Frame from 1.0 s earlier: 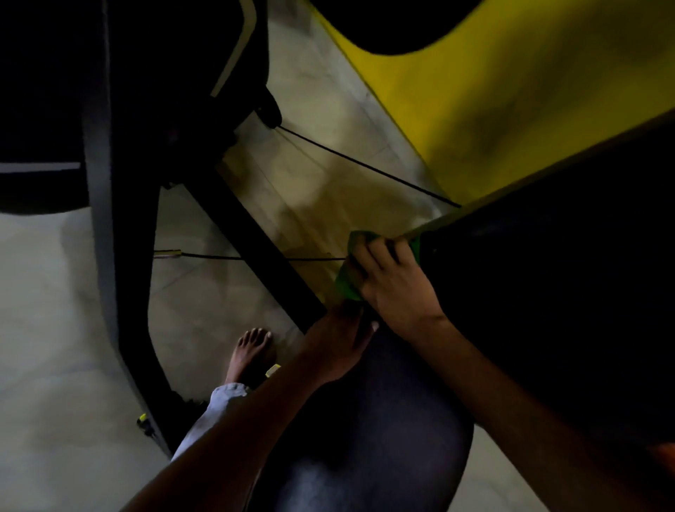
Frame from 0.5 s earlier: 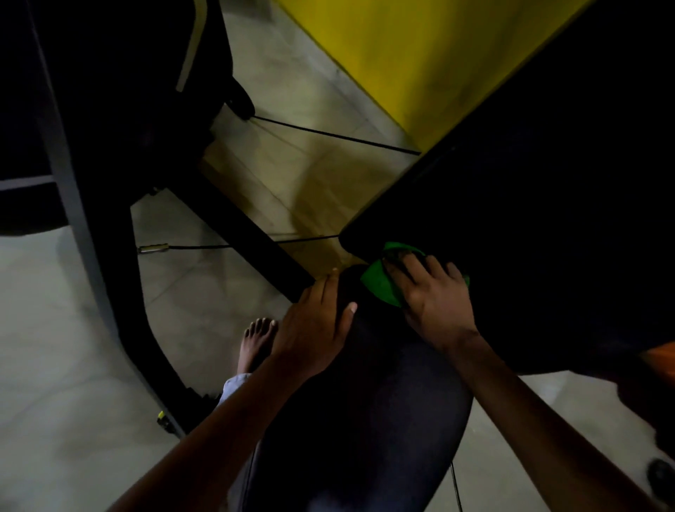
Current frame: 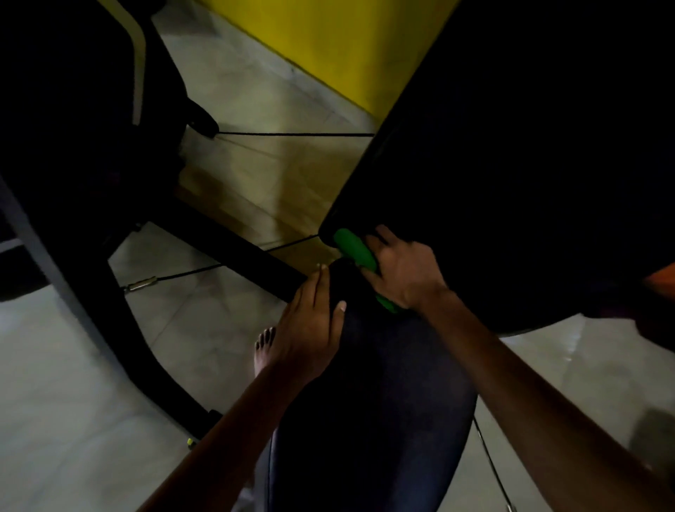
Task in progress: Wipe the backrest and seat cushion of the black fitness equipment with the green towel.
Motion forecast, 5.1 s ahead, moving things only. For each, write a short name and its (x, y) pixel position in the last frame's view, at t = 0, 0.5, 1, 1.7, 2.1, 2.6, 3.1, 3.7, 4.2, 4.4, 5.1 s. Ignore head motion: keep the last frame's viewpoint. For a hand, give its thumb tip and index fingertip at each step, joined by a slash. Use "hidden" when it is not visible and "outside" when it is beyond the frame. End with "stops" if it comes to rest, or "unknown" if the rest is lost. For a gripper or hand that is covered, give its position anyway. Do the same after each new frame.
green towel: (364, 260) (383, 264) (437, 297) (484, 332) (496, 337) (546, 344) hidden hidden hidden hidden hidden
left hand: (339, 302)/(322, 276) (348, 308)/(333, 273) (367, 330)/(353, 279) (418, 340)/(413, 298) (419, 342)/(411, 303) (472, 306)/(485, 254) unknown
right hand: (358, 264)/(360, 229) (386, 271)/(398, 249) (438, 304)/(451, 280) (483, 340)/(497, 320) (493, 346)/(512, 338) (560, 319)/(597, 289) unknown

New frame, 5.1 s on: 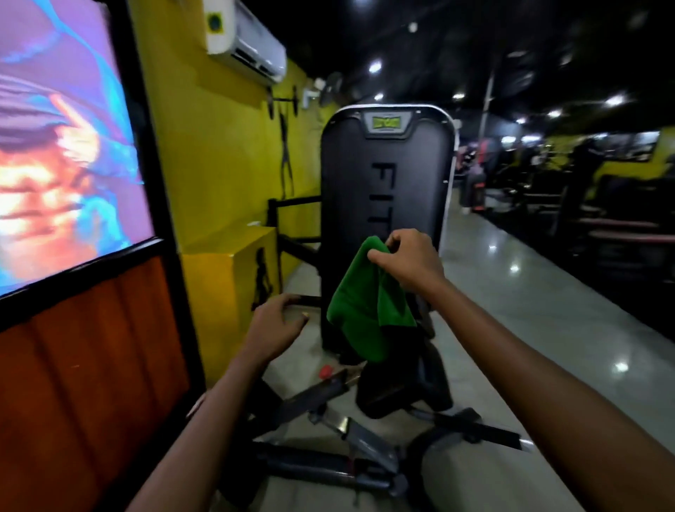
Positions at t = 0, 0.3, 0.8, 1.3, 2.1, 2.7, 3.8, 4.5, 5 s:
green towel: (369, 302) (501, 294) (647, 331) outside outside outside outside outside outside
left hand: (313, 311)/(307, 296) (437, 296)/(427, 279) (562, 309)/(551, 291) outside outside outside outside outside outside
right hand: (374, 250)/(391, 256) (500, 252)/(517, 261) (673, 278)/outside outside outside outside outside outside outside

